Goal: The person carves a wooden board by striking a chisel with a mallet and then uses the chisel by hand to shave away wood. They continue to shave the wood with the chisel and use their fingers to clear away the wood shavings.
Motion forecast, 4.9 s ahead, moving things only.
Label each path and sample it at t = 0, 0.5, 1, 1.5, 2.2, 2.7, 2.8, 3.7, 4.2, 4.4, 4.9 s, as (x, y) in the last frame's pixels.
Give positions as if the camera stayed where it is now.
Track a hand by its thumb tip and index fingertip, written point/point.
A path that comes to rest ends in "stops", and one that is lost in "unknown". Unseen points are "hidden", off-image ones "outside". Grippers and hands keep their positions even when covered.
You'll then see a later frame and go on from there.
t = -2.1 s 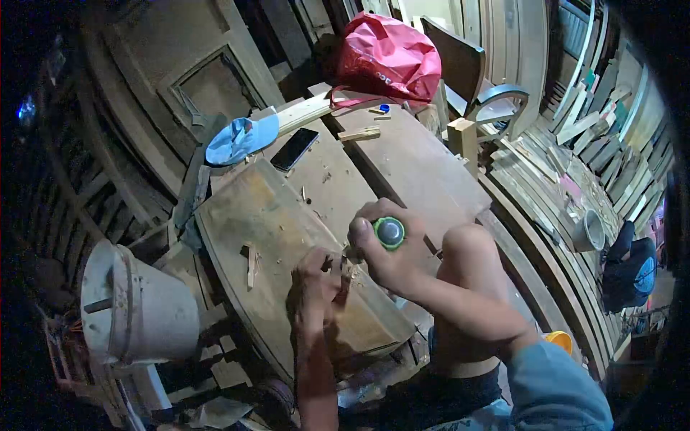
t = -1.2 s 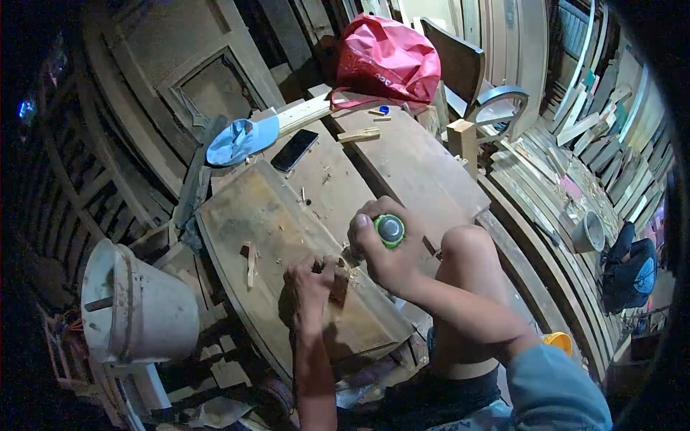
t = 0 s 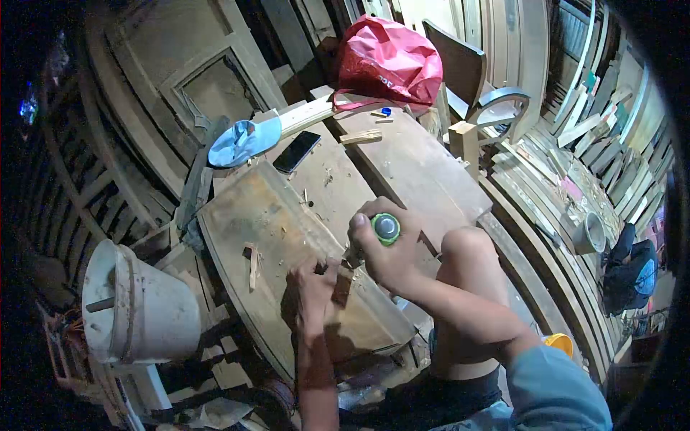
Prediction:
green-handled chisel: (382, 231) (385, 228) (387, 229) (387, 227) (387, 226) (394, 225) (394, 225) (396, 223) (394, 222) (396, 221) (383, 228)
left hand: (333, 258)/(321, 271) (330, 257)/(319, 270) (334, 257)/(321, 269) (339, 260)/(332, 260) (331, 256)/(329, 253) (334, 262)/(329, 258) (334, 263)/(330, 258) (334, 264)/(331, 259) (333, 263)/(330, 259) stops
right hand: (353, 214)/(360, 224) (352, 213)/(357, 224) (357, 212)/(363, 225) (359, 212)/(365, 224) (359, 209)/(366, 222) (364, 207)/(371, 219) (364, 208)/(371, 219) (367, 204)/(371, 218) (364, 205)/(370, 217) (363, 204)/(368, 216) (354, 212)/(361, 222)

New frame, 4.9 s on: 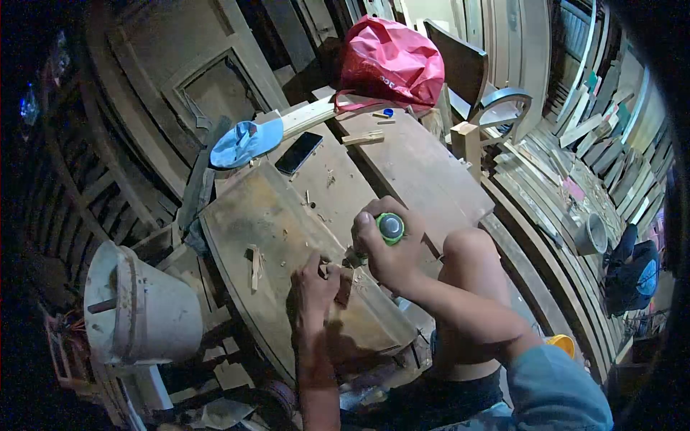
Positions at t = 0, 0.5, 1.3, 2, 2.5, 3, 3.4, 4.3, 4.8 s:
right hand: (356, 214)/(363, 225) (352, 216)/(359, 226) (354, 215)/(361, 226) (354, 217)/(361, 226) (351, 215)/(356, 222) (352, 212)/(358, 220) (352, 215)/(359, 221) (357, 223)/(363, 233) (349, 226)/(355, 232)

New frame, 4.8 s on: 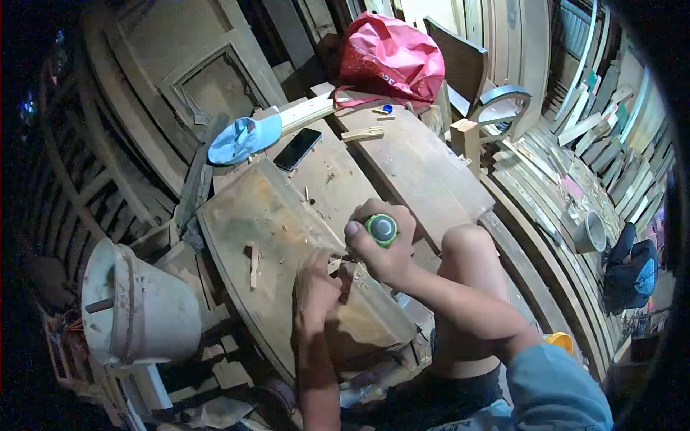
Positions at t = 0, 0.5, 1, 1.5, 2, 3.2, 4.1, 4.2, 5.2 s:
green-handled chisel: (378, 232) (382, 230) (389, 230) (391, 230) (392, 230) (359, 246) (369, 258) (359, 262) (357, 295)
left hand: (337, 270)/(332, 257) (342, 267)/(336, 256) (339, 264)/(336, 258) (340, 268)/(338, 264) (335, 272)/(335, 260) (337, 270)/(334, 263) (348, 271)/(340, 269) (351, 273)/(342, 270) (349, 295)/(345, 289)
right hand: (350, 222)/(357, 228) (352, 219)/(360, 227) (357, 219)/(365, 227) (357, 222)/(364, 229) (357, 220)/(365, 230) (362, 233)/(346, 234) (416, 244)/(380, 253) (400, 241)/(366, 250) (398, 317)/(372, 304)

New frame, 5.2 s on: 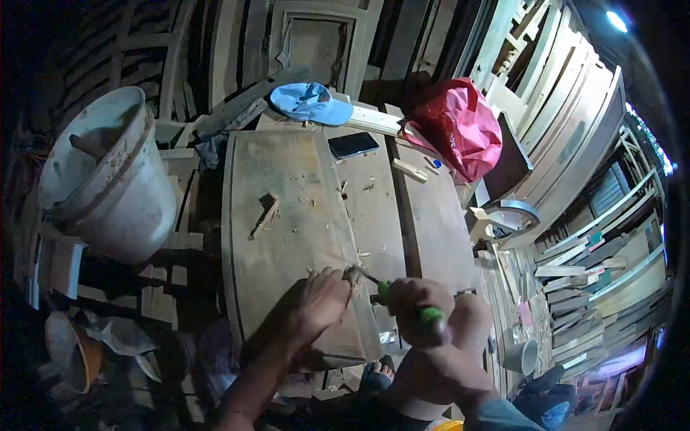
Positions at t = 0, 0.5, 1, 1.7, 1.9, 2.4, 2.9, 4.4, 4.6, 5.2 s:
green-handled chisel: (401, 296) (367, 319) (391, 309) (457, 265) (455, 265) (447, 261) (450, 263) (455, 256) (471, 256) (445, 250)
small wooden workpiece: (351, 280) (345, 290) (350, 285) (358, 284) (359, 287) (366, 284) (363, 291) stops
left hand: (343, 295)/(341, 288) (344, 287)/(342, 283) (348, 287)/(346, 278) (352, 279)/(349, 268) (352, 273)/(354, 268) (374, 270)/(373, 258) (375, 273)/(372, 268) (367, 270)/(367, 275) stops
right hand: (437, 326)/(403, 310) (363, 387)/(355, 361) (397, 360)/(386, 333) (473, 237)/(464, 246) (464, 235)/(461, 249) (450, 234)/(445, 244) (453, 237)/(449, 247) (448, 232)/(444, 241) (457, 231)/(455, 242) (436, 231)/(435, 240)

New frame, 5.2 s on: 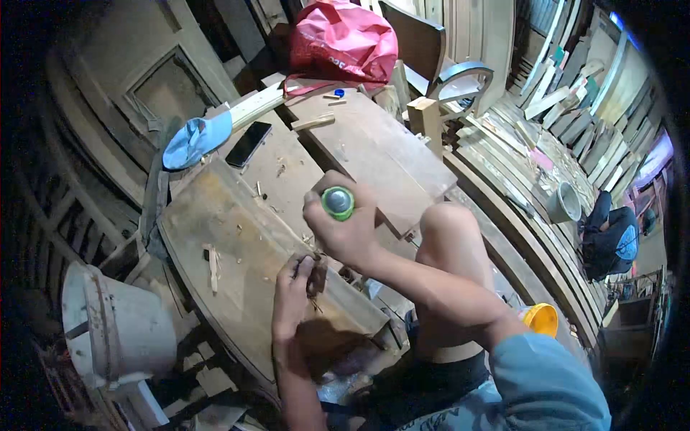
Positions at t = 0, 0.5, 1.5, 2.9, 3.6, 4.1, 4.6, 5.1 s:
green-handled chisel: (336, 205) (357, 197) (337, 210) (323, 229) (334, 222) (319, 234) (314, 243) (338, 214)
left hand: (308, 257)/(317, 258) (308, 259)/(318, 260) (307, 258)/(316, 260) (304, 259)/(311, 263) (302, 259)/(311, 258) (299, 255)/(304, 245) (306, 258)/(310, 256) (303, 259)/(310, 258)
right hand: (306, 196)/(317, 202) (308, 188)/(321, 197) (301, 200)/(308, 206) (294, 218)/(306, 224) (291, 219)/(306, 223) (286, 232)/(301, 234) (287, 233)/(301, 236) (298, 209)/(307, 215)

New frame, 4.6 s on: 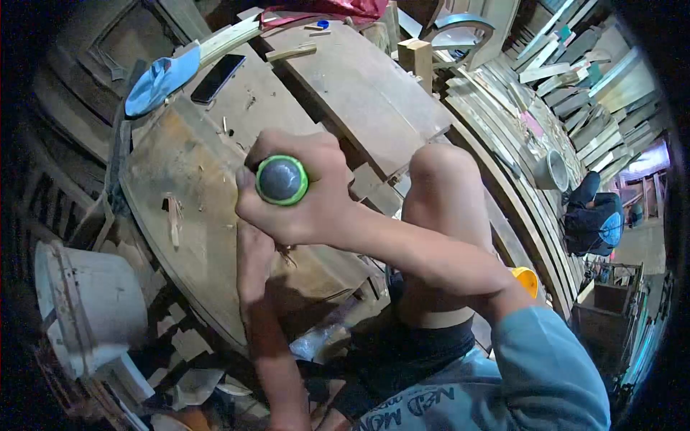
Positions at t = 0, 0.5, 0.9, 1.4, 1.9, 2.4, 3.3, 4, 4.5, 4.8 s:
green-handled chisel: (281, 180) (316, 137) (349, 128) (359, 115) (341, 137) (325, 137) (353, 123) (336, 115) (332, 120) (340, 114)
small wooden workpiece: (283, 233) (284, 230) (289, 228) (291, 189) (256, 176) (258, 209) (285, 213) stops
left hand: (276, 201)/(281, 199) (271, 202)/(280, 201) (275, 205)/(283, 203) (283, 200)/(281, 191) (254, 201)/(246, 193) (255, 202)/(241, 194) (286, 202)/(280, 189) (286, 207)/(280, 197) stops
right hand: (244, 167)/(262, 170) (257, 130)/(270, 139) (279, 119)/(296, 127) (304, 102)/(319, 113) (286, 123)/(307, 136) (274, 123)/(295, 140) (320, 86)/(332, 101) (311, 69)/(321, 92) (302, 83)/(312, 98) (306, 76)/(315, 96)

